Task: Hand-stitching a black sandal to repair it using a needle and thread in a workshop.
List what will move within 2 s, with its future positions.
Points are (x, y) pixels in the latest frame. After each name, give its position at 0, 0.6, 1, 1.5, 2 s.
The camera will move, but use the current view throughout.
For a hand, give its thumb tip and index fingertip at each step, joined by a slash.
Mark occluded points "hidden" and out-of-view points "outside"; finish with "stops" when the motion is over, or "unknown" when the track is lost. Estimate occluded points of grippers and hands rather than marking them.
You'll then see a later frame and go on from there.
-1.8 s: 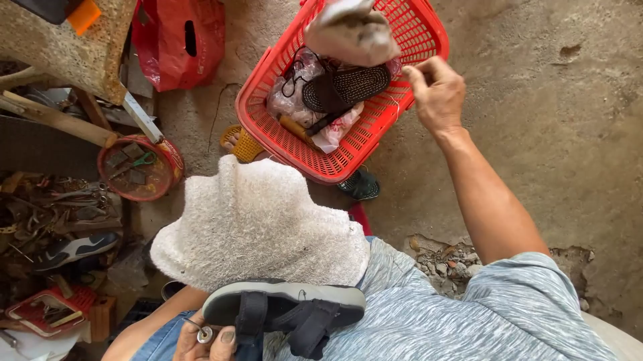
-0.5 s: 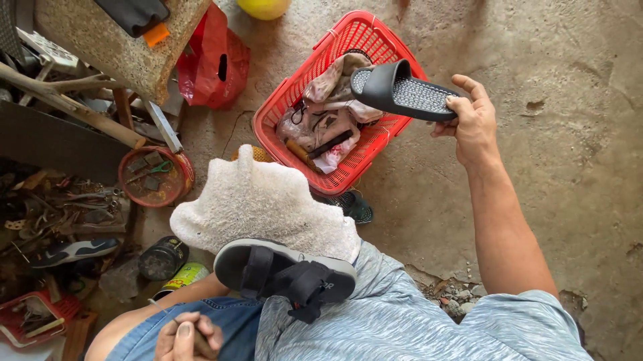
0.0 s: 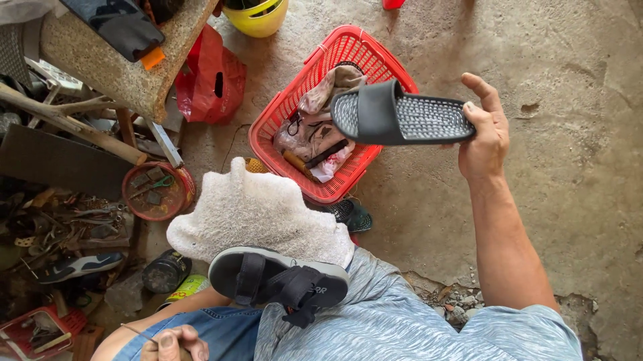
black slide sandal: (402, 116) (469, 198) (512, 267) (428, 283) (438, 346)
stitching awl: (156, 343) (150, 340) (221, 327) (313, 310) (323, 324)
black thread: hidden (396, 171) (372, 202) (341, 244) (341, 244)
left hand: (168, 328)/(186, 334) (178, 319)/(161, 308) (268, 302)/(257, 271) (343, 316)/(339, 287) (349, 334)/(356, 311)
right hand: (468, 108)/(463, 77) (524, 139)/(501, 97) (568, 175)/(551, 127) (564, 211)/(491, 182) (432, 279)/(411, 282)

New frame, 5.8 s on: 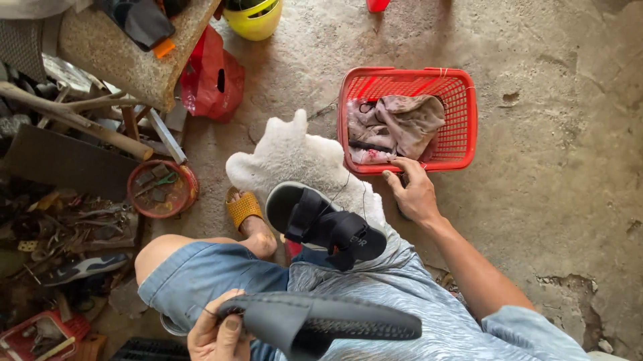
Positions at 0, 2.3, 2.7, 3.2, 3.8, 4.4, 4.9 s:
black slide sandal: (316, 321) (288, 320) (334, 283) (383, 289) (372, 260) (374, 248) (329, 259)
stitching awl: (216, 319) hidden hidden (291, 251) (293, 230) (196, 301) (116, 360)
left hand: (234, 316)/(231, 294) (207, 292)/(223, 288) (266, 262)/(266, 247) (309, 253)/(315, 239) (320, 228)/(313, 201) (205, 272)/(192, 238) (112, 340)/(100, 327)
right hand: (387, 174)/(392, 161) (501, 110)/(514, 119) (418, 179)/(406, 159) (371, 245)/(357, 241) (394, 277)/(364, 228) (390, 264)/(371, 214) (351, 275)/(328, 228)

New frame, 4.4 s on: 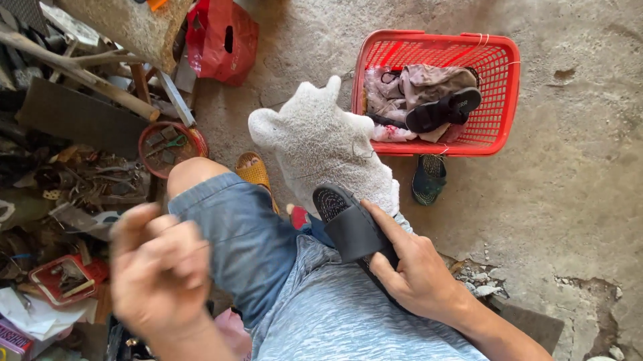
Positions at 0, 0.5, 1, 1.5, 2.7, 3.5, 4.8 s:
black slide sandal: (362, 239) (318, 241) (416, 204) (303, 260) (237, 294) (359, 227) (316, 233)
stitching awl: (173, 272) (101, 315) (153, 257) (258, 252) hidden (240, 242) outside
left hand: (168, 250)/(153, 215) (98, 296)/(87, 284) (164, 223)/(161, 213) (294, 253)/(280, 214) (191, 278)/(189, 257) (271, 237)/(254, 195) outside
right hand: (377, 257)/(363, 201) (332, 266)/(313, 213) (428, 225)/(445, 164) (336, 253)/(341, 193) unknown

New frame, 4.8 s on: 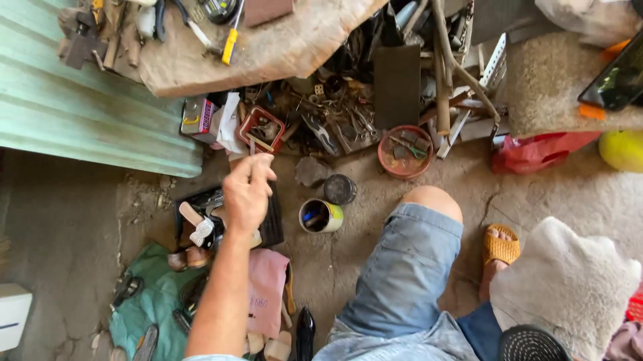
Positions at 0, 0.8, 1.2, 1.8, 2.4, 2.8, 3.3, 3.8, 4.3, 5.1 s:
black slide sandal: (535, 347) (535, 347) (535, 347) outside outside outside outside outside outside outside
stitching awl: (252, 155) hidden hidden (493, 321) (476, 300) (524, 333) (517, 337) (513, 346) (491, 345) (367, 221)
small orange and white lighter: hidden hidden hidden (510, 321) (502, 294) hidden hidden hidden (511, 351) (372, 213)
black thread: outside outside outside outside outside outside (614, 341) (559, 314) (546, 301) (424, 243)
right hand: outside/(584, 329) outside outside outside outside outside outside outside outside outside

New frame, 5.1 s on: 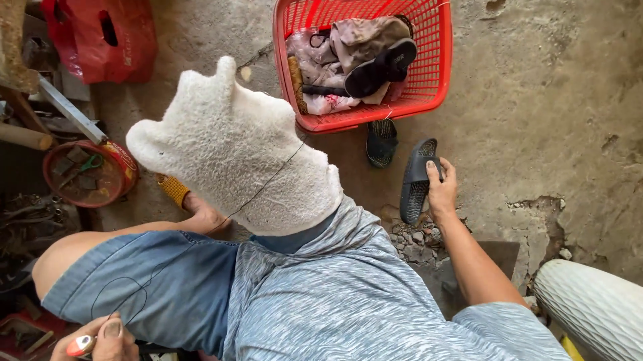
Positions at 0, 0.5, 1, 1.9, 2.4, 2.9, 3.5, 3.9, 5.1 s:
black slide sandal: (418, 180) (378, 169) stops
black strap sandal with grey sole: (381, 68) (379, 68) (394, 42) (240, 205) (298, 173) (307, 213) (308, 213) (327, 204) (337, 201)
stitching awl: (88, 355) hidden hidden (224, 272) hidden hidden hidden (215, 253) (238, 235)
small orange and white lighter: (80, 346) hidden hidden (229, 261) outside hidden hidden hidden hidden
black thread: (146, 281) (120, 314) stops
right hand: (429, 163)/(438, 159) (401, 76)/(401, 68) (427, 43)/(426, 46) (280, 263)/(267, 224) (330, 189)/(319, 178) (341, 205)/(314, 186) (356, 200)/(328, 180) (365, 187)/(344, 159) (379, 182)/(350, 158)

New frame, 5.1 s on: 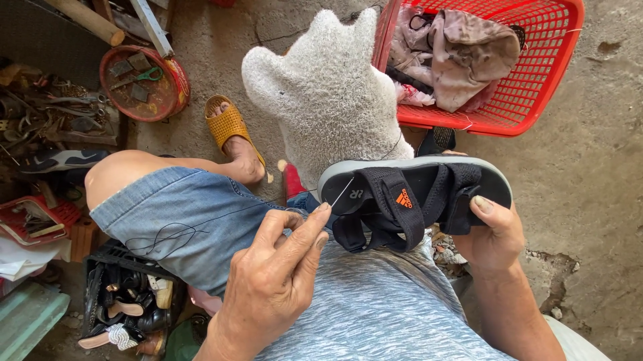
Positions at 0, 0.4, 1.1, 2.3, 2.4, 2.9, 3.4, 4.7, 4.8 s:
black strap sandal with grey sole: (414, 201) (367, 255) (333, 248) (341, 236) (342, 235) (343, 234) (344, 233) (355, 280) (359, 275)
stitching awl: (330, 207) (300, 211) (275, 202) (300, 188) (303, 186) (309, 182) (313, 179) hidden hidden
left hand: (320, 238)/(326, 208) (286, 237)/(305, 208) (259, 222)/(284, 202) (277, 208)/(305, 187) (278, 199)/(308, 184) (289, 194)/(314, 180) (294, 188)/(316, 181) (298, 214)/(312, 205) (298, 214)/(314, 203)
right hand: (477, 199)/(449, 162) (382, 333)/(399, 248) (328, 303)/(321, 286) (345, 288)/(326, 275) (344, 288)/(327, 273) (362, 277)/(323, 272) (360, 279)/(324, 272) (360, 322)/(330, 308) (371, 314)/(334, 307)

